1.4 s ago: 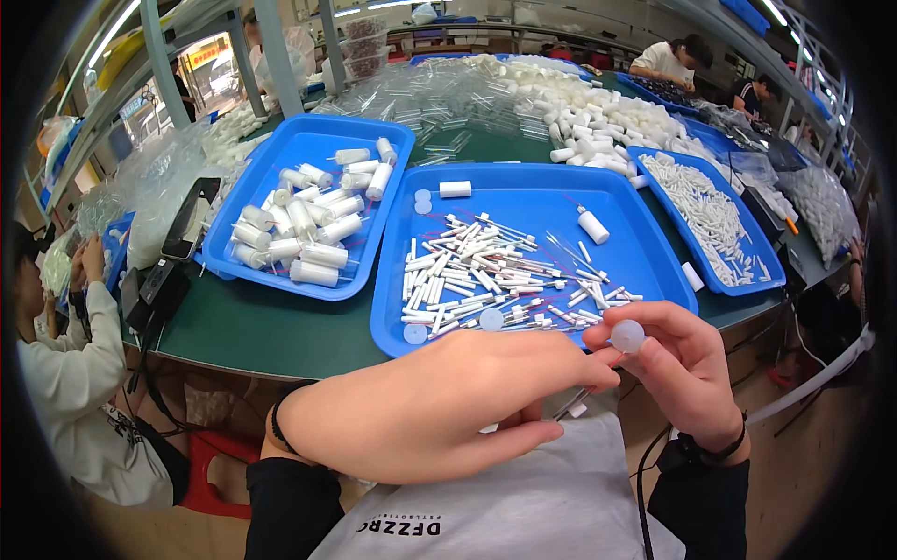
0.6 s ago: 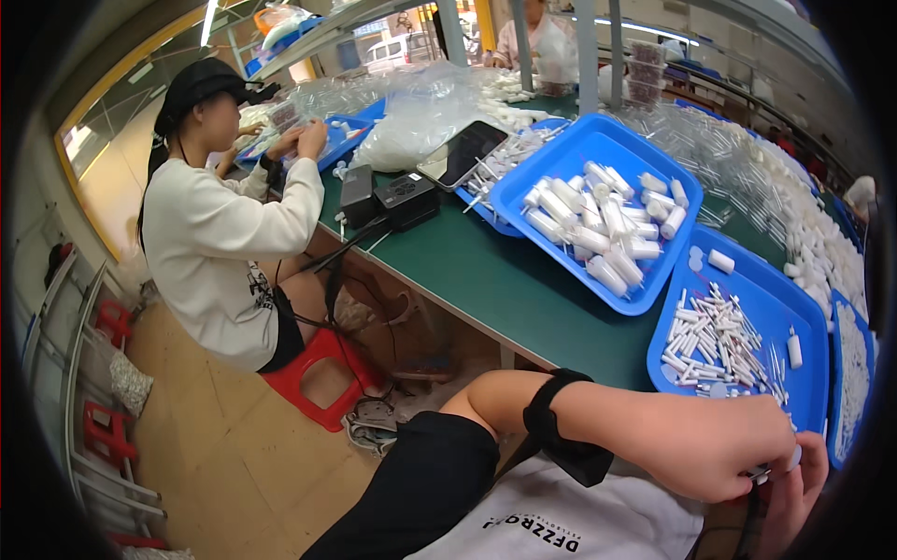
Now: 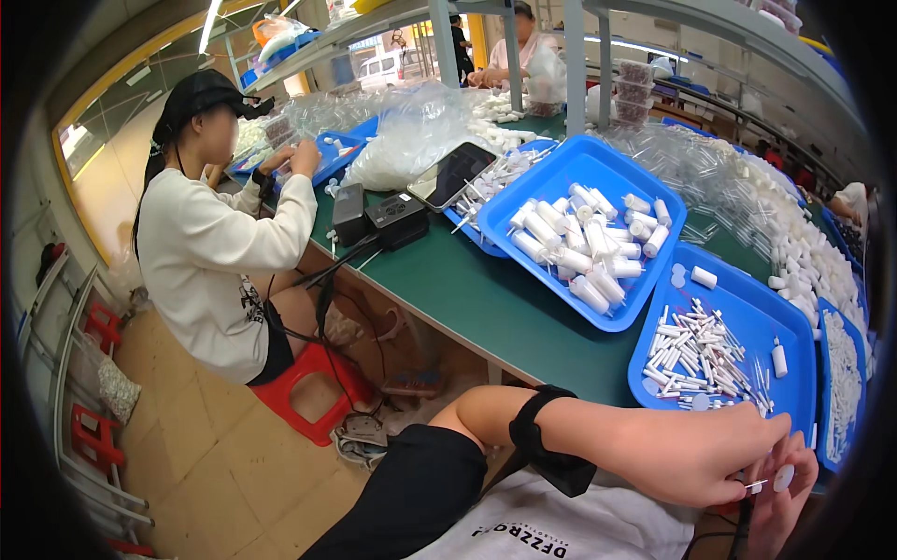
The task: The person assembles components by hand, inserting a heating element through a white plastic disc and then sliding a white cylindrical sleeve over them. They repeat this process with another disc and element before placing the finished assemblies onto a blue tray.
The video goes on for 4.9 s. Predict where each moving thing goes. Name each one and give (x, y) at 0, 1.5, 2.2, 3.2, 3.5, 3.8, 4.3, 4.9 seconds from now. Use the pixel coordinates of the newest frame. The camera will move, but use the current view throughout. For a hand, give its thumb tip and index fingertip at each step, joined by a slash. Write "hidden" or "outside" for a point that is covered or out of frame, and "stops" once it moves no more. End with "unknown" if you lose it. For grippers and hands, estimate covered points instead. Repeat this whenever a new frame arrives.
white plastic disc: (783, 477) (769, 488) (734, 526) (741, 473) (731, 492) (717, 516) (723, 497) (724, 494)
left hand: (737, 488)/(758, 475) (744, 487)/(760, 480) (737, 517)/(713, 545) (729, 475)/(731, 475) (725, 489)/(714, 511) (712, 514)/(698, 534) (711, 496)/(730, 496) (714, 495)/(734, 495)
right hand: (782, 484)/(783, 452) (734, 513)/(771, 472) (707, 549)/(736, 517) (716, 491)/(744, 470) (707, 511)/(735, 485) (693, 536)/(722, 507) (707, 515)/(731, 482) (700, 518)/(732, 486)

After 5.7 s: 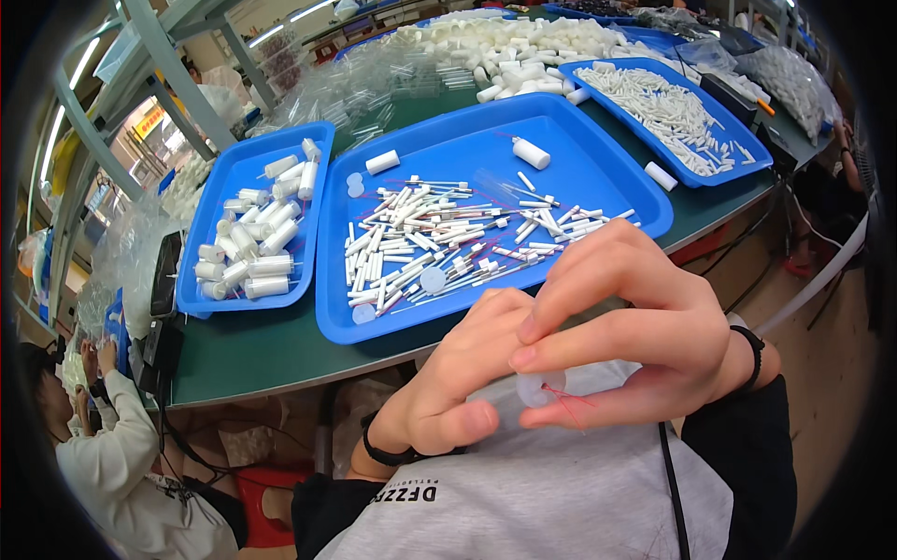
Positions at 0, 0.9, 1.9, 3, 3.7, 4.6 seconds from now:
white plastic disc: (540, 385) (483, 354) (544, 368) (537, 323) (322, 250) (357, 275)
left hand: (515, 404)/(559, 368) (462, 362)/(470, 380) (530, 369)/(559, 336) (532, 351)/(550, 294) (350, 260)/(333, 221) (382, 289)/(365, 244)
right hand: (537, 411)/(528, 366) (557, 318)/(522, 296) (555, 388)/(517, 342) (550, 351)/(512, 301) (599, 192)/(596, 185) (596, 206)/(598, 200)

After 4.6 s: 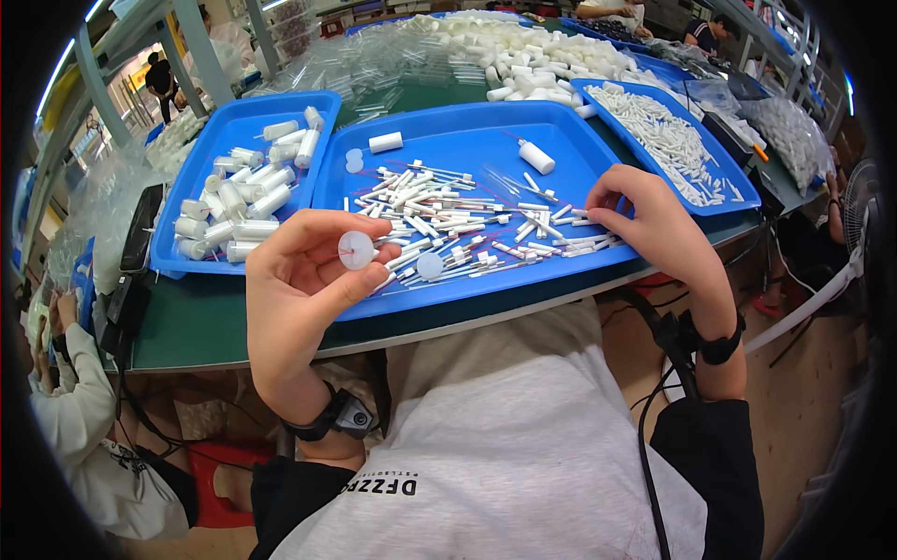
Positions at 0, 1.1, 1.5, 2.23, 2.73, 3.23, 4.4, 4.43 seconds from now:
white plastic disc: (356, 251) (390, 312) (395, 303) (451, 340) (470, 337) (474, 357) (466, 351) (467, 351)
heating element with red wires: hidden (454, 306) (459, 302) (495, 339) (507, 337) (511, 352) (492, 347) (492, 347)
white cylindrical sleeve: (580, 213) (540, 296) (540, 297) (524, 333) (537, 338) (534, 346) (522, 343) (522, 344)
left hand: (381, 269)/(369, 219) (438, 358)/(411, 285) (437, 351)/(415, 280) (473, 391)/(480, 315) (470, 376)/(478, 300) (473, 400)/(477, 326) (471, 392)/(472, 319) (472, 392)/(472, 321)
right hand: (593, 218)/(595, 212) (568, 303)/(559, 282) (566, 303)/(555, 283) (540, 335)/(539, 319) (552, 338)/(554, 325) (535, 350)/(540, 329) (561, 338)/(548, 331) (560, 339)/(548, 331)

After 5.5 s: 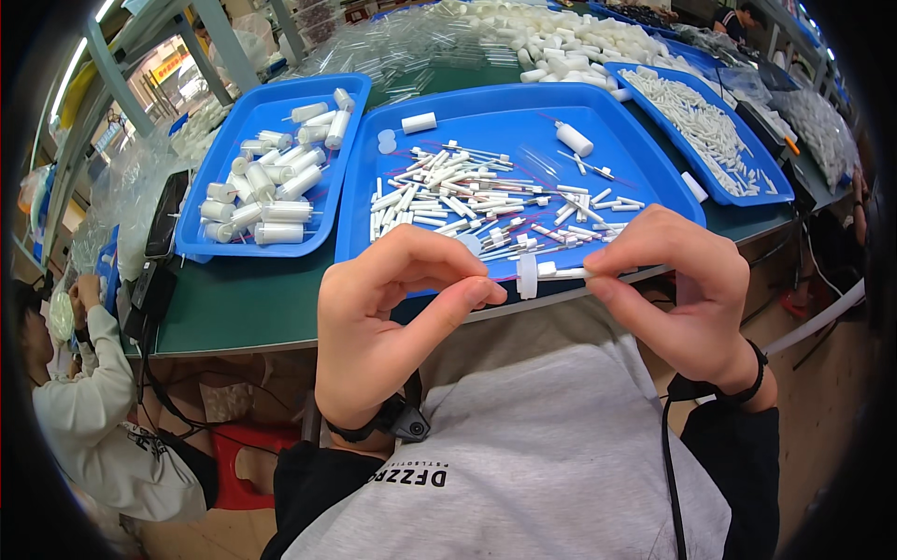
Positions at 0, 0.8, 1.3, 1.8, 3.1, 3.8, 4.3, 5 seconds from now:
white plastic disc: (527, 276) (516, 282) (530, 255) (618, 146) hidden hidden hidden (624, 146)
heating element with red wires: (549, 272) (539, 277) (554, 250) (630, 153) hidden hidden hidden (633, 159)
white cylindrical sleeve: (572, 274) (562, 277) (580, 245) (638, 160) hidden hidden hidden (637, 166)
white plastic disc: (468, 245) (468, 245) (468, 245) (468, 245) (468, 245) (457, 250) (456, 233) (530, 315)
heating element with red wires: hidden hidden hidden hidden (604, 131) (591, 145) (641, 157) (707, 342)
left hand: (480, 290)/(474, 268) (468, 298)/(475, 274) (459, 283)/(463, 237) (420, 261)/(432, 244) (368, 219)/(386, 210) (416, 261)/(459, 258) (445, 263)/(457, 222) (530, 356)/(524, 282)
right hand: (602, 280)/(595, 262) (592, 281)/(589, 264) (617, 242)/(617, 226) (655, 158)/(662, 151) (629, 156)/(628, 145) (598, 175)/(603, 165) (614, 203)/(599, 169) (610, 361)/(650, 316)

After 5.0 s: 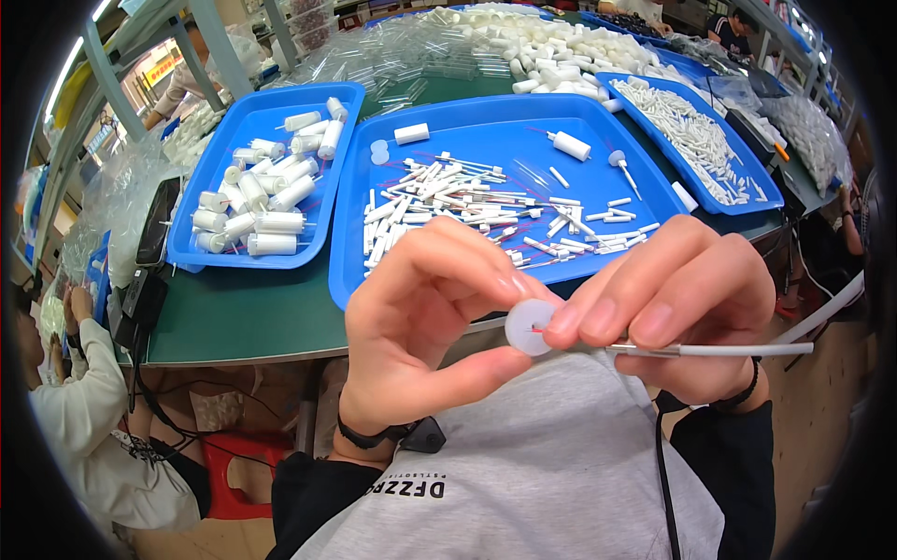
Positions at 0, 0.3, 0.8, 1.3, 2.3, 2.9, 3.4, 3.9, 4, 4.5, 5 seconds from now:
white plastic disc: (531, 328) (536, 328) (537, 318) (530, 310) (377, 220) (384, 219) (393, 217) (401, 223) (403, 229) (447, 273) (439, 270)
heating element with red wires: (701, 350) (696, 337) (615, 327) (558, 317) (441, 187) (404, 218) (414, 219) (422, 224) (424, 231) (514, 272) (505, 260)
white cylindrical sleeve: hidden hidden hidden hidden hidden hidden hidden (594, 216) (595, 212) (591, 241) (596, 249)
left hand: (527, 366)/(523, 295) (517, 373)/(496, 295) (529, 370)/(524, 306) (522, 349)/(518, 298) (386, 251)/(348, 211) (386, 239)/(355, 193) (398, 239)/(372, 200) (406, 245)/(382, 207) (408, 250)/(382, 210) (444, 303)/(419, 255) (438, 298)/(412, 248)
right hand: (608, 370)/(647, 327) (604, 362)/(639, 323) (583, 326)/(586, 305) (565, 340)/(579, 305) (587, 191)/(569, 146) (567, 238)/(566, 236) (583, 225)/(586, 223) (610, 215)/(603, 199) (612, 215)/(604, 202) (600, 255)/(591, 237) (605, 260)/(595, 243)

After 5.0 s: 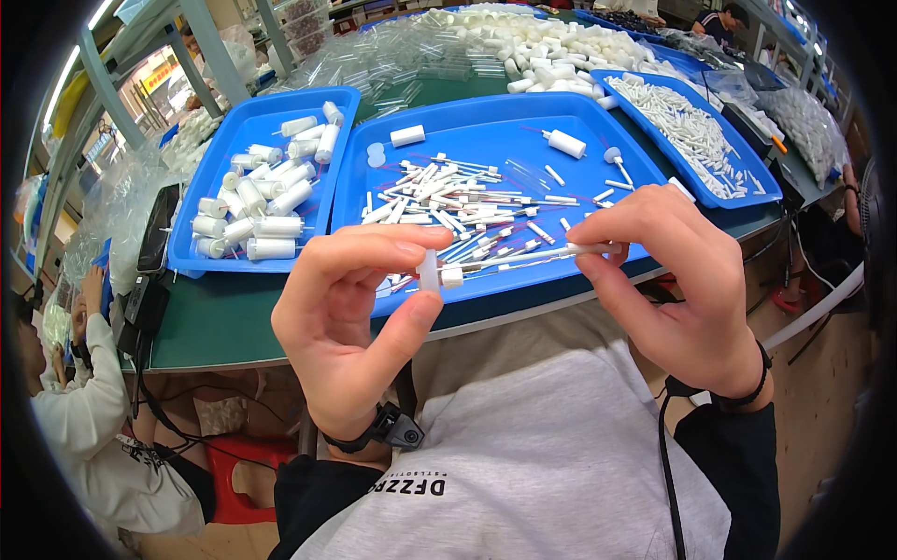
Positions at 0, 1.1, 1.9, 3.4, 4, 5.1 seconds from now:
white plastic disc: (429, 273) (488, 297) (625, 154) hidden hidden (598, 153)
heating element with red wires: (498, 262) (510, 302) (642, 157) hidden hidden (611, 170)
white cylindrical sleeve: (590, 248) (525, 302) (662, 160) hidden hidden (617, 179)
left hand: (432, 301)/(403, 252) (488, 321)/(479, 276) (434, 260)/(427, 254) (429, 263)/(423, 248) (432, 258)/(423, 250) (529, 351)/(534, 324)
right hand: (600, 258)/(589, 242) (547, 320)/(548, 294) (642, 161)/(644, 159) (549, 165)/(536, 158) (561, 197)/(560, 185) unknown

